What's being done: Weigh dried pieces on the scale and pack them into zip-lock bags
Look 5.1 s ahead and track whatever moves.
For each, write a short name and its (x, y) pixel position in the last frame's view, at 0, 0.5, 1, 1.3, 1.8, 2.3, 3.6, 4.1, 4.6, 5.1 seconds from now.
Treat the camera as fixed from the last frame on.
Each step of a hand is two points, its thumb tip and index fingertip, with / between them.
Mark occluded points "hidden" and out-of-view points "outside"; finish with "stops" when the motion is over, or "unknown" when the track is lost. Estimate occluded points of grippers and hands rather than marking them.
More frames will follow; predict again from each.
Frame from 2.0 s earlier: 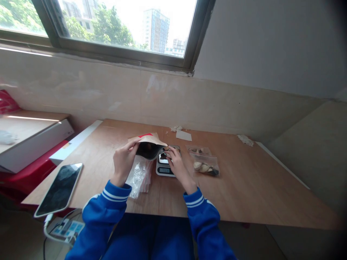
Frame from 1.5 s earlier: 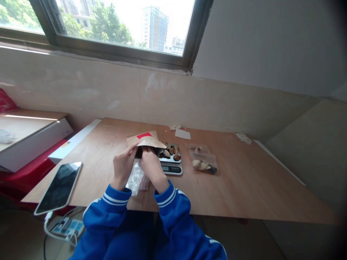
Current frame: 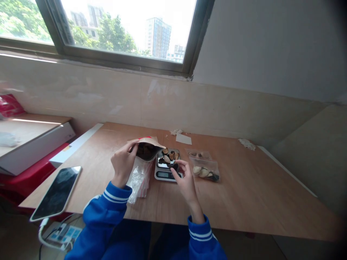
brown kraft paper pouch: (147, 148) (147, 150) (146, 152) (146, 152) (142, 136) (142, 131) stops
dark round dried piece: (176, 167) (164, 164) (151, 164) (163, 167) (189, 159) (176, 154) stops
tan curled dried piece: hidden hidden hidden hidden (171, 155) (171, 155) hidden (177, 146) (187, 168) (189, 171)
left hand: (137, 145)/(137, 141) (136, 147)/(136, 144) (137, 154)/(138, 152) (136, 150)/(135, 149) (130, 126)/(124, 120) (136, 162)/(135, 156) (142, 173)/(144, 169) (142, 173)/(144, 169) (142, 172)/(144, 169) (139, 171)/(143, 168)
right hand: (172, 169)/(175, 162) (162, 167)/(162, 163) (153, 167)/(152, 166) (164, 170)/(163, 165) (192, 153)/(189, 155) (174, 155)/(171, 150) (169, 155)/(169, 147) (178, 150)/(178, 143) (188, 172)/(188, 165) (190, 175)/(189, 166)

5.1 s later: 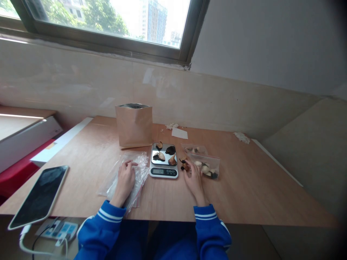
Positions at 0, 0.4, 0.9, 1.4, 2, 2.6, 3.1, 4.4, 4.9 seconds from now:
orange-brown dried piece: (172, 161) (172, 161) (172, 161) (172, 161) (172, 161) (172, 161) (172, 161) (173, 160) (157, 152)
tan curled dried piece: (185, 166) (183, 156) (160, 147) stops
small brown dried piece: (183, 161) (185, 154) (183, 157) (181, 160) (181, 162) (184, 163) stops
left hand: (133, 169)/(137, 165) (133, 169)/(137, 165) (133, 170)/(137, 166) (133, 170)/(137, 166) (127, 168)/(132, 163) (138, 184)/(134, 188) (133, 179)/(131, 185) (138, 154)/(137, 164) (141, 157)/(143, 159)
right hand: (186, 170)/(185, 161) (183, 158)/(185, 151) (175, 149)/(174, 144) (186, 162)/(182, 155) (185, 163)/(182, 158) (188, 163)/(185, 158) (189, 166)/(184, 163) (172, 159)/(176, 160) (160, 143)/(163, 142)

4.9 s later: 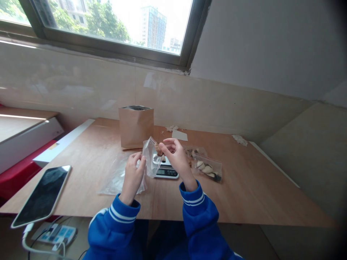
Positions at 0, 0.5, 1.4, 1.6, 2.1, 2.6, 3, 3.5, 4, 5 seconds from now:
clear zip-lock bag: (151, 157) (145, 158) (146, 161) (145, 160) (144, 164) (146, 165) (146, 166) (146, 173) (148, 165) (164, 181)
orange-brown dried piece: (160, 151) (146, 165) hidden hidden hidden hidden hidden hidden hidden hidden
pale dried piece with dark edge: (163, 159) (161, 159) (146, 168) (145, 168) (145, 173) (144, 174) (145, 173) hidden hidden hidden
dark round dried piece: (172, 151) (172, 151) (172, 151) (170, 152) (152, 150) (144, 163) (145, 163) hidden hidden hidden
tan curled dried piece: (161, 148) (161, 148) (161, 148) (161, 148) (161, 148) (161, 149) (159, 144) (150, 150) (146, 160) hidden
left hand: (143, 157)/(145, 159) (139, 156)/(140, 163) (139, 159)/(142, 157) (138, 158)/(140, 162) (136, 157)/(139, 164) (138, 158)/(141, 162) (139, 158)/(141, 163) (140, 159)/(141, 167) (139, 161)/(142, 167) (156, 177)/(159, 173)
right hand: (162, 143)/(165, 142) (160, 160)/(160, 159) (169, 148)/(166, 145) (168, 153)/(168, 148) (150, 149)/(149, 139) (161, 151)/(158, 147) (160, 146)/(159, 147) (142, 152)/(145, 145) (148, 173)/(156, 153) (177, 174)/(166, 165)

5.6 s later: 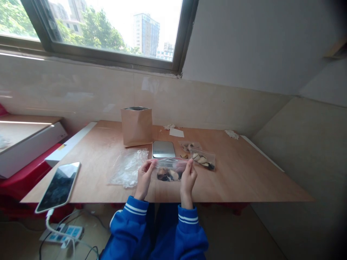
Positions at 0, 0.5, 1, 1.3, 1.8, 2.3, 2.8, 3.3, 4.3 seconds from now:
clear zip-lock bag: (169, 170) (166, 175) stops
left hand: (155, 162)/(158, 162) (153, 160)/(152, 166) (148, 160)/(148, 163) (149, 164)/(151, 162) (149, 164)/(148, 164) (151, 164)/(151, 164) (151, 165)/(152, 164) (153, 166)/(153, 164) (157, 168)/(157, 166)
right hand: (191, 160)/(178, 165) (186, 162)/(178, 170) (176, 166)/(174, 166) (182, 164)/(176, 161) (181, 164)/(177, 164) (177, 164)/(175, 164) (177, 164)/(173, 163) (177, 165)/(175, 163) (173, 166)/(172, 166)

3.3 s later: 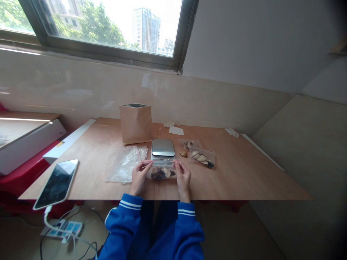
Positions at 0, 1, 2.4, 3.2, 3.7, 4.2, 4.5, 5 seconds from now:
clear zip-lock bag: (162, 171) (162, 172) (163, 174) (166, 172) (173, 171) (204, 160) (207, 158) (207, 160)
small brown dried piece: (183, 154) (183, 154) (183, 154) (183, 154) (183, 154) (183, 154) (183, 154) (178, 147)
left hand: (152, 163)/(152, 162) (155, 165)/(156, 164) (162, 168)/(163, 167) (154, 159)/(161, 165) (156, 157)/(164, 161) (142, 120)/(146, 116) (138, 110)/(138, 106) (134, 122)/(130, 114)
right hand: (176, 163)/(173, 161) (171, 164)/(171, 164) (164, 167)/(164, 168) (180, 161)/(170, 168) (194, 159)/(184, 168) (209, 156)/(216, 153) (198, 154)/(201, 149) (181, 149)/(175, 146)

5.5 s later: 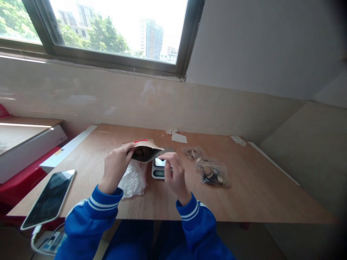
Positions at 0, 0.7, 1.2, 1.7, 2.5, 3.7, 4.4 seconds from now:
left hand: (134, 148)/(135, 145) (139, 158)/(139, 152) (140, 158)/(141, 152) (139, 154)/(139, 148) (137, 149)/(138, 145) (134, 160)/(135, 153) (136, 159)/(136, 152)
right hand: (166, 160)/(155, 154) (136, 155)/(132, 152) (145, 162)/(139, 157) (171, 164)/(172, 159) (173, 148)/(176, 143) (135, 158)/(132, 151) (142, 168)/(136, 169)

